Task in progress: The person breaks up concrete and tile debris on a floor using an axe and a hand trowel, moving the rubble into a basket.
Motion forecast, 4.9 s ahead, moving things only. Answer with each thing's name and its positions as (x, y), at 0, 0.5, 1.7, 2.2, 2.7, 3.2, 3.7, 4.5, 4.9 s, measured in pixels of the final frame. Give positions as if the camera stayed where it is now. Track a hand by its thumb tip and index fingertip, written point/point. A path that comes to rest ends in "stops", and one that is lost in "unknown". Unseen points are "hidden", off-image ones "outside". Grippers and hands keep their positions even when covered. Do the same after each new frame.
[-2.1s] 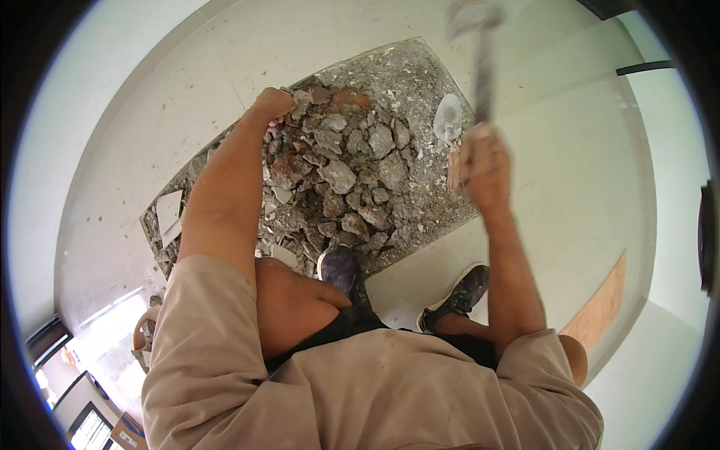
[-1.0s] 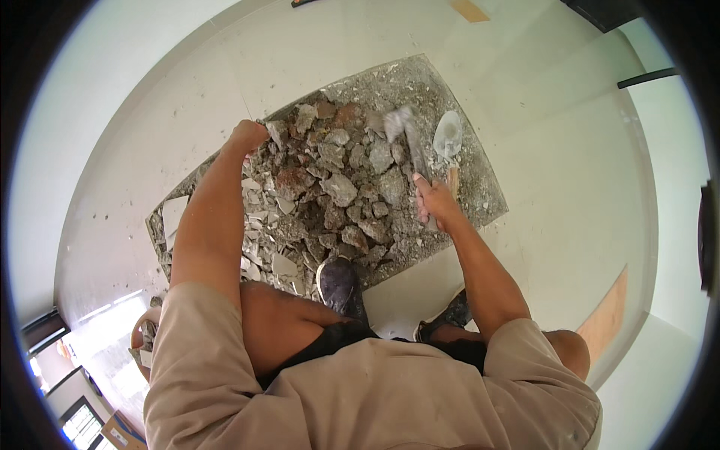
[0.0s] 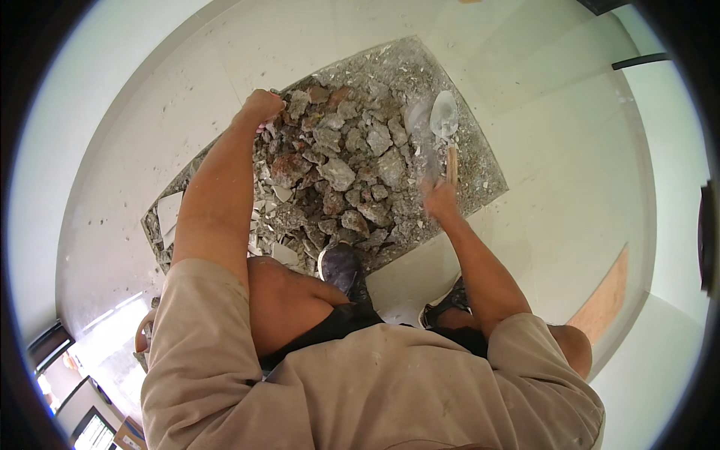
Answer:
short-handled axe: (425, 146) (445, 120) (425, 141) (421, 189) (412, 179) stops
chisel with red grip: (263, 124) (281, 117) hidden (250, 135) (248, 200) (222, 221) (219, 224) (233, 214) (236, 200)
left hand: (281, 104)/(274, 114) (299, 96)/(292, 105) (293, 103)/(285, 110) (269, 113)/(263, 121) (258, 195)/(247, 198) (239, 212)/(234, 225) (234, 213)/(234, 228) (243, 210)/(236, 216) (241, 205)/(232, 199)
right hand: (432, 167)/(438, 169) (424, 184)/(432, 184) (417, 179)/(425, 185) (448, 221)/(457, 209) (357, 106)/(365, 85) (337, 121)/(345, 115) (308, 103)/(318, 83) (410, 171)/(415, 152) (444, 159)/(457, 145)

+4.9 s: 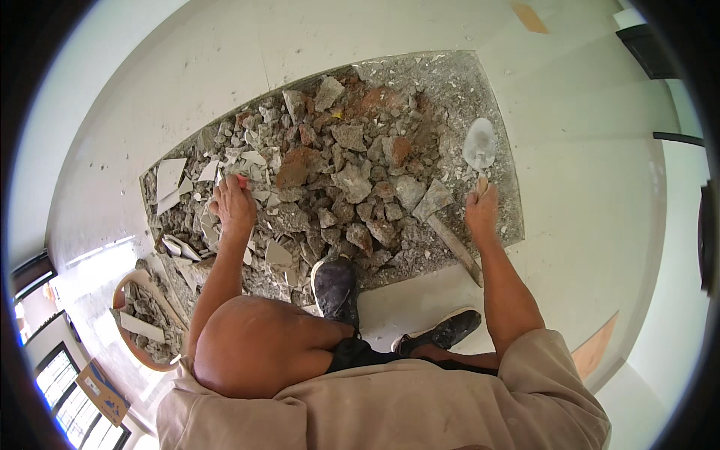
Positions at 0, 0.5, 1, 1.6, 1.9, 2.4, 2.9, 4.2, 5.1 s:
short-handled axe: (447, 234) (444, 234) (426, 186) (403, 106) (399, 116) (481, 32) (372, 139) (429, 76) (413, 85)
hand trowel with wooden handle: (481, 163) (509, 185) stops
right hand: (470, 192)/(486, 181) (467, 225)/(484, 215) (444, 218)/(456, 211) (422, 131)/(434, 132) (406, 145)/(413, 150) (476, 99)/(469, 106) (380, 149)/(379, 160) (451, 107)/(457, 110) (442, 101)/(445, 111)

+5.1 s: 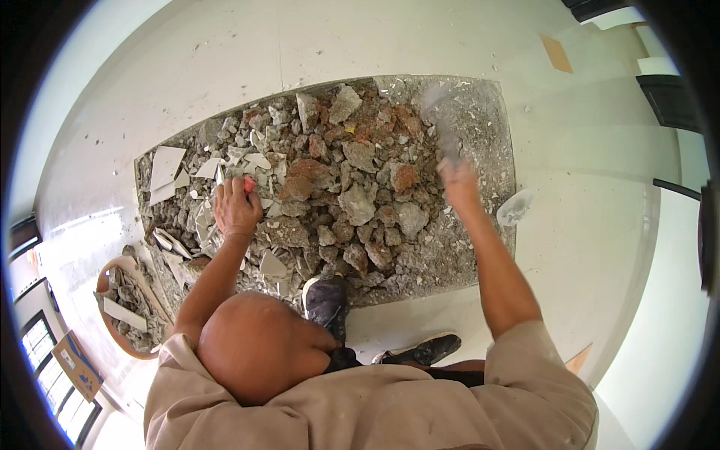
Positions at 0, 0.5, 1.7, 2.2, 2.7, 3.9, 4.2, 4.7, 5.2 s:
short-handled axe: (448, 135) (429, 161) (492, 116) (384, 150) (428, 152) (547, 147) (435, 176) (536, 153) (393, 193)
right hand: (464, 140)/(463, 148) (412, 185)/(423, 189) (450, 141)/(440, 156) (391, 189)/(396, 190) (421, 162)/(422, 181) (489, 180)/(474, 184) (428, 190)/(425, 209) (494, 203)/(474, 208) (390, 231)/(395, 244)

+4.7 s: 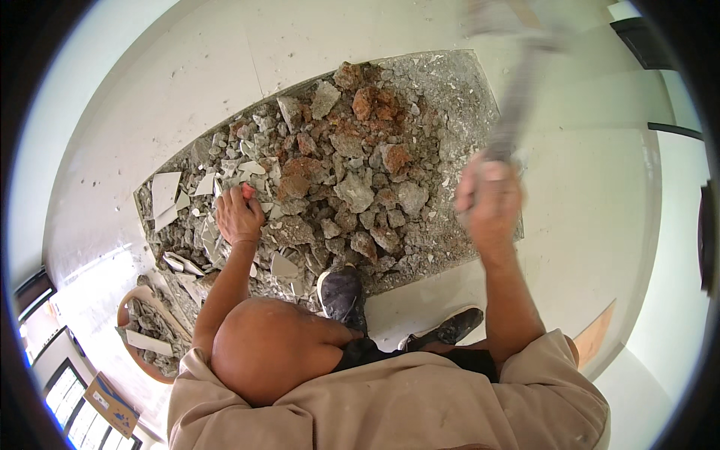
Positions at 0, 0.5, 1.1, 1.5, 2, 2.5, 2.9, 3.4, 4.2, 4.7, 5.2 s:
short-handled axe: (514, 103) (387, 175) (435, 168) (457, 139) (418, 177) (454, 165) (477, 104) (451, 129) (543, 71) (478, 128) (451, 139)
right hand: (482, 160)/(465, 170) (391, 212)/(398, 224) (424, 191)/(426, 205) (458, 191)/(460, 196) (428, 215)/(437, 228) (455, 178)/(454, 193) (484, 156)/(479, 170) (454, 157)/(464, 165) (541, 121)/(522, 134) (484, 154)/(480, 177) (450, 151)/(444, 173)

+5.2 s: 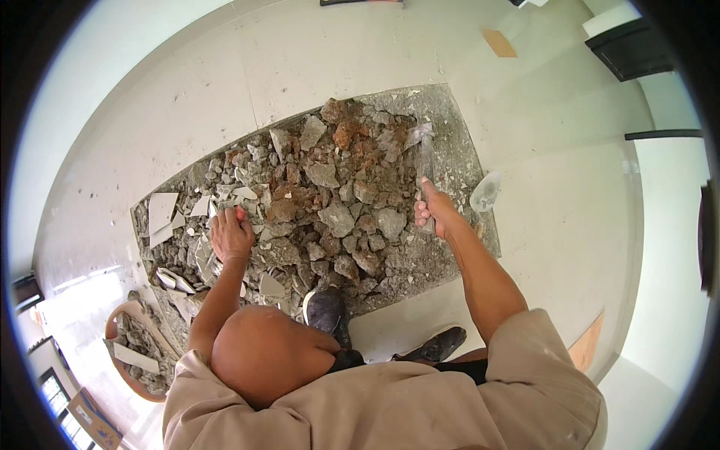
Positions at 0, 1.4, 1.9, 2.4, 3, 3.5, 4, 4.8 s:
short-handled axe: (425, 166) (520, 132) (427, 150) (424, 179) (407, 196) (409, 208) (537, 156) (423, 253)
right hand: (425, 178)/(420, 198) (465, 154)/(451, 167) (434, 192)/(434, 211) (433, 203)/(423, 225) (409, 210)/(402, 229) (406, 219)/(400, 239) (491, 201)/(478, 209) (403, 278)/(407, 288)

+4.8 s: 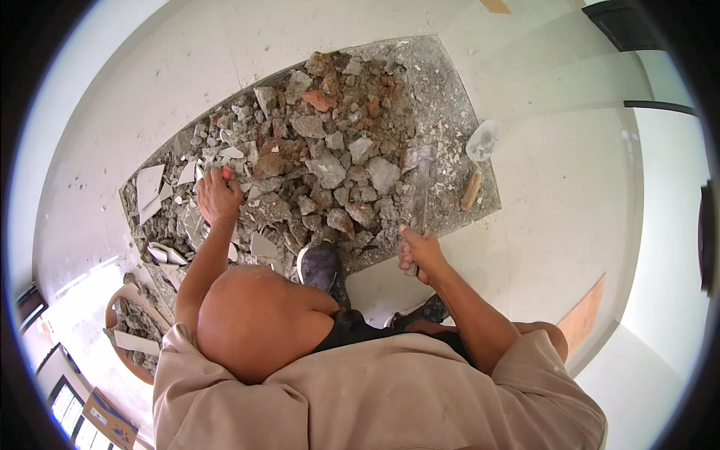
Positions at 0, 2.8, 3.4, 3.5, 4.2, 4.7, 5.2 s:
short-handled axe: (420, 200) (502, 205) (498, 205) (498, 205) (504, 311) (479, 297) (488, 290)
hand trowel with wooden handle: (478, 160) (478, 160) (482, 158) (494, 159) (524, 224) stops
chisel with red grip: (226, 173) outside (437, 210) (417, 201) (441, 216) stops
right hand: (400, 228)/(405, 239) (490, 210)/(496, 199) (470, 180)/(479, 165) (486, 182)/(495, 169) (504, 305)/(494, 290) (475, 293)/(477, 284) (483, 286)/(483, 287)

